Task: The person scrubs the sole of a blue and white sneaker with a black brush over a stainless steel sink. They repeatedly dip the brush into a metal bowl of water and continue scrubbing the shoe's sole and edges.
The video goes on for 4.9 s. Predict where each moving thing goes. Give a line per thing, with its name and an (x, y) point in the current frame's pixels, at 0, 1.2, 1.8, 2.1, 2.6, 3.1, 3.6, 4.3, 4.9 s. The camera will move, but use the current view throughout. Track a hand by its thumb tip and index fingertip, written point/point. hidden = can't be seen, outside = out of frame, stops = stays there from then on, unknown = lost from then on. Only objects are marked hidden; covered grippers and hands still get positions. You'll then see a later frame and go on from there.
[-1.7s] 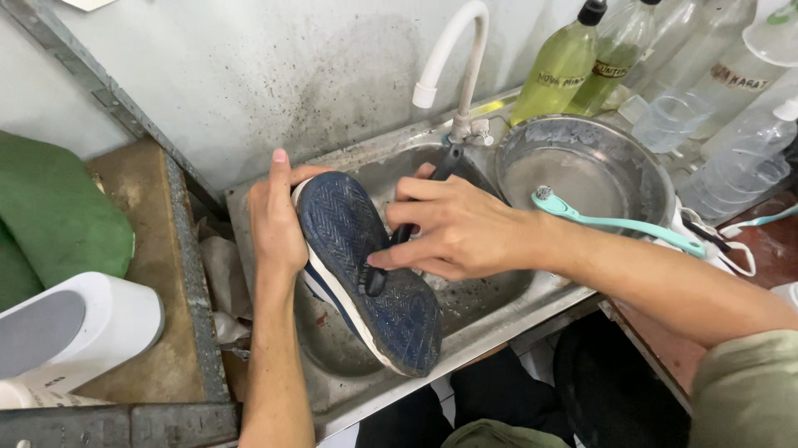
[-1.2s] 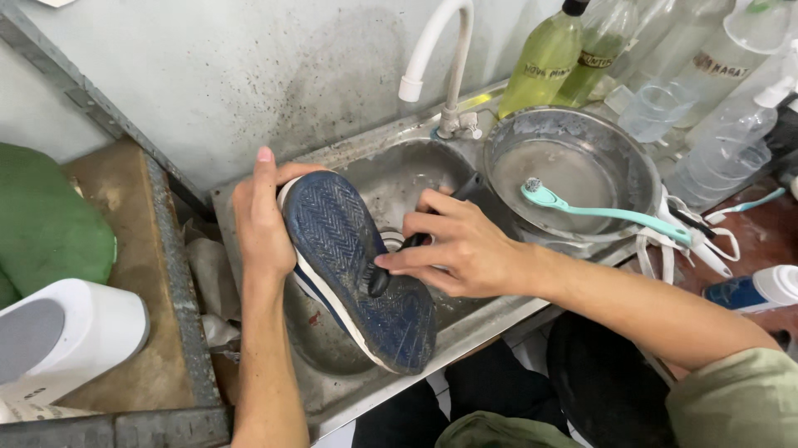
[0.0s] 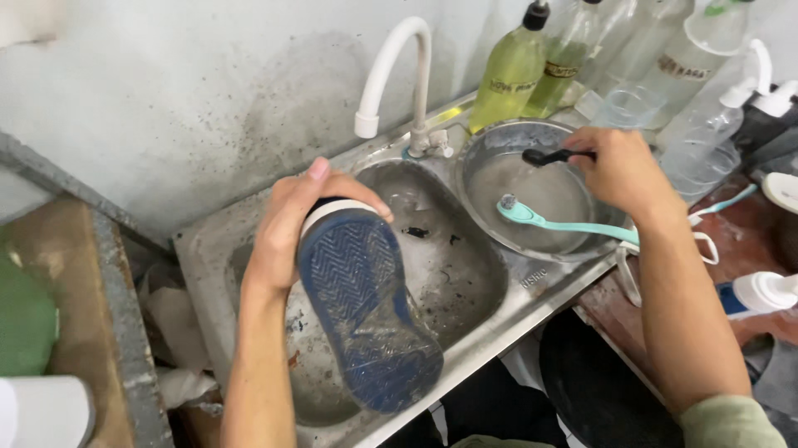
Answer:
black brush: (571, 154) (475, 174) (408, 144) (396, 139) (378, 167) (364, 205) (372, 139) (394, 199) (423, 216)
left hand: (324, 164)/(382, 216) (313, 160)/(379, 201) (308, 158)/(369, 192) (304, 158)/(364, 183) (302, 157)/(354, 180) (294, 154)/(355, 188) (303, 157)/(355, 185) (289, 156)/(353, 191) (290, 164)/(348, 193)
right hand: (577, 159)/(565, 147) (441, 216)/(466, 181) (380, 147)/(393, 142) (354, 156)/(363, 156) (340, 197)/(340, 202) (330, 246)/(335, 250) (341, 158)/(333, 155) (360, 214)/(361, 214) (389, 213)/(395, 216)

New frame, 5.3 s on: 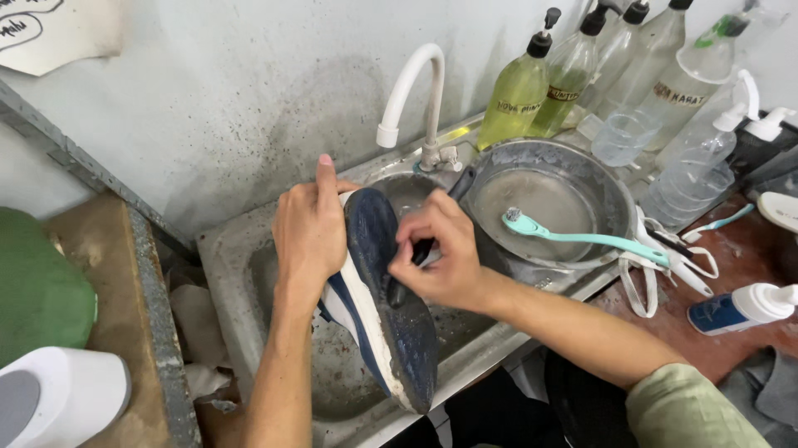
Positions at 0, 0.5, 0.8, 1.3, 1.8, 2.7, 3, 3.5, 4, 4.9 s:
blue and white sneaker: (380, 299) (380, 299) (386, 299) (389, 294) (385, 293) (387, 297) (383, 294) (374, 295) (350, 270) (352, 266)
black brush: (430, 236) (448, 188) (557, 159) (581, 204) (617, 224) (576, 225) stops
clear ribbed plastic cup: (686, 192) (686, 192) (686, 192) (686, 192) (686, 192) (562, 161) (530, 180) (468, 169) (380, 158) (401, 132)
left hand: (322, 162)/(371, 193) (327, 166)/(366, 194) (331, 164)/(382, 196) (334, 160)/(380, 190) (334, 158)/(377, 193) (334, 163)/(382, 196) (330, 158)/(380, 196) (320, 158)/(374, 196) (282, 142)/(337, 189) (290, 147)/(340, 181)
right hand: (397, 240)/(401, 243) (420, 183)/(422, 188) (527, 158)/(535, 161) (567, 209)/(558, 204) (647, 209)/(642, 198) (548, 191)/(552, 197) (526, 207)/(527, 208) (485, 210)/(493, 189) (429, 205)/(403, 176) (386, 181)/(406, 204)

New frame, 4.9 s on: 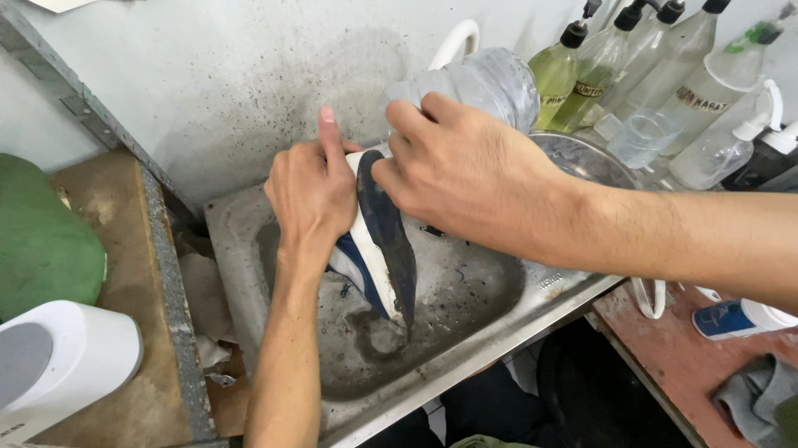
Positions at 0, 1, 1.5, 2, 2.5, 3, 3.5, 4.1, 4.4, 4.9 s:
blue and white sneaker: (378, 243) (392, 257) (398, 258) (398, 266) (384, 266) (377, 261) (388, 261) (380, 264) (384, 262) (387, 262)
black brush: (605, 216) (605, 216) (605, 216) (589, 198) (525, 132) (443, 101) (464, 116) (435, 165) (445, 181) (449, 164)
clear ribbed plastic cup: (468, 97) (689, 176) (694, 182) stops
left hand: (327, 114)/(369, 156) (315, 115)/(387, 168) (344, 121)/(404, 178) (345, 121)/(405, 181) (340, 118)/(396, 180) (336, 119)/(391, 171) (342, 119)/(386, 169) (323, 123)/(376, 167) (327, 124)/(379, 169) (329, 126)/(375, 170)
right hand: (424, 156)/(445, 180) (686, 182)/(705, 181) (632, 189)/(631, 172) (586, 203)/(585, 201) (529, 135)/(513, 125) (402, 172)/(425, 146) (410, 173)/(423, 161) (394, 221)/(405, 217) (400, 236)/(407, 234) (402, 223)/(408, 221)

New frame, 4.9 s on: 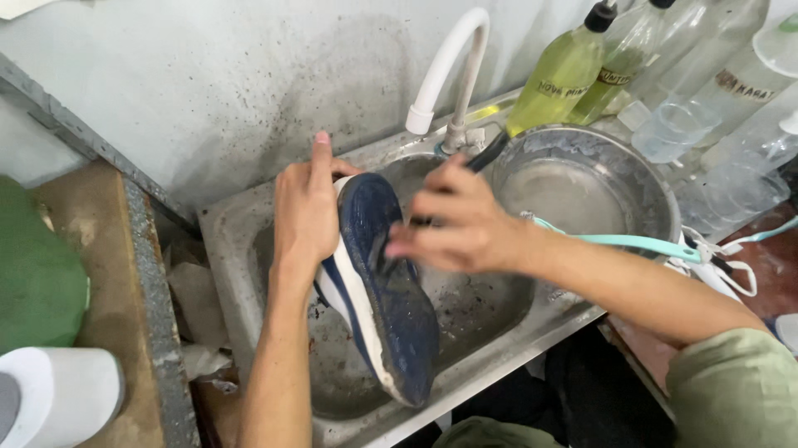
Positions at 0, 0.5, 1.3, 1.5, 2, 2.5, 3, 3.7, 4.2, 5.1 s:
blue and white sneaker: (380, 289) (380, 292) (386, 291) (384, 290) (388, 292) (387, 298) (391, 300) (387, 297) (392, 301) (387, 295)
black brush: (443, 202) (445, 144) (457, 188) (461, 181) (582, 141) (591, 129) (475, 114) (420, 154) (420, 143) (442, 209)
left hand: (314, 141)/(368, 184) (324, 142)/(371, 184) (327, 140)/(376, 181) (323, 139)/(372, 183) (330, 140)/(387, 185) (334, 142)/(394, 188) (347, 137)/(398, 185) (329, 136)/(379, 175) (333, 150)/(374, 193) (330, 139)/(388, 177)
right hand: (397, 246)/(403, 242) (397, 183)/(401, 173) (413, 226)/(419, 218) (416, 213)/(423, 209) (538, 153)/(545, 157) (570, 139)/(562, 132) (421, 118)/(422, 109) (361, 195)/(369, 208) (367, 189)/(359, 184) (392, 241)/(383, 215)

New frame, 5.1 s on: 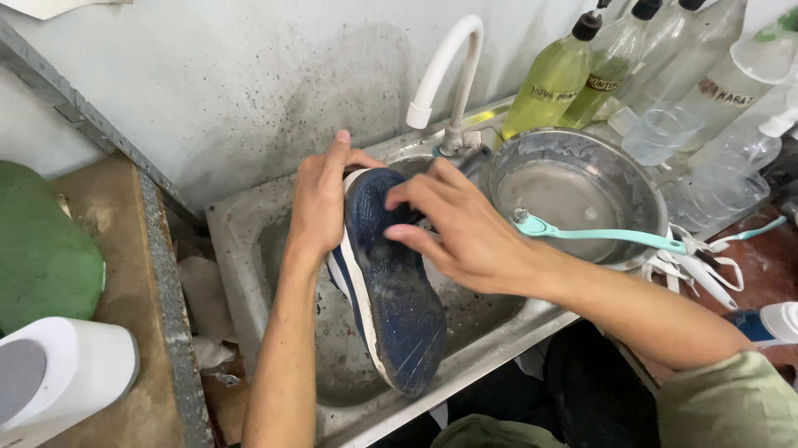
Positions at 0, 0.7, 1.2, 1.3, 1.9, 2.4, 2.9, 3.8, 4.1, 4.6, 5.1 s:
blue and white sneaker: (388, 281) (397, 283) (419, 275) (418, 286) (404, 287) (391, 302) (389, 294) (403, 291) (400, 289) (390, 291) (393, 289)
black brush: (439, 197) (469, 127) (434, 111) (437, 131) (519, 152) (469, 298) (452, 299) (462, 304) (462, 294) (423, 260) (446, 292)
left hand: (335, 134)/(388, 171) (392, 131)/(429, 184) (456, 139)/(468, 76) (443, 133)/(472, 90) (397, 116)/(439, 175) (346, 133)/(402, 186) (351, 137)/(401, 188) (361, 138)/(406, 182) (353, 138)/(401, 177) (336, 144)/(386, 181) (338, 141)/(389, 181)
right hand: (393, 226)/(384, 203) (400, 186)/(420, 141) (394, 153)/(414, 138) (391, 171)/(413, 166) (504, 172)/(488, 152) (478, 319)/(494, 309) (454, 299)/(444, 285) (460, 306)/(450, 289) (467, 296)/(452, 285) (432, 263)/(418, 254) (451, 297)/(443, 284)

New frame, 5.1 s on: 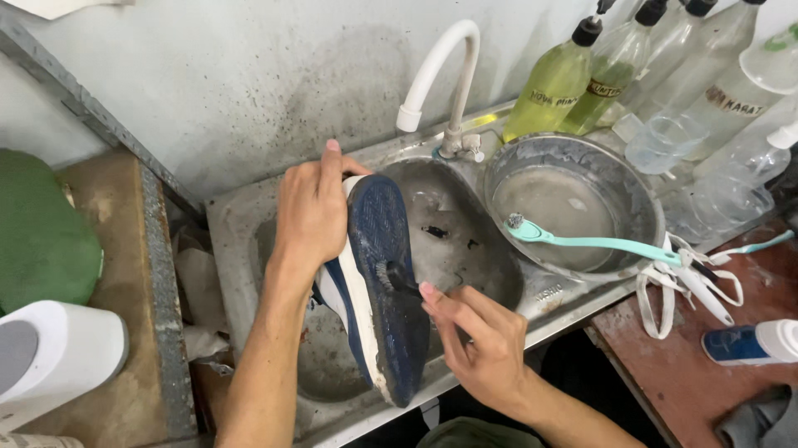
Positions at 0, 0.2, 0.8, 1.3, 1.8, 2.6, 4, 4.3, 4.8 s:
black brush: (426, 295) (407, 260) (398, 247) (410, 285) (388, 261) (528, 170) (398, 240) (418, 304) (537, 216)
right hand: (433, 300)/(423, 286) (419, 268)/(410, 256) (413, 256)/(410, 255) (422, 296)/(423, 279) (409, 261)/(400, 251) (532, 190)/(529, 162) (429, 255)/(404, 225) (456, 312)/(427, 289) (539, 222)/(545, 211)

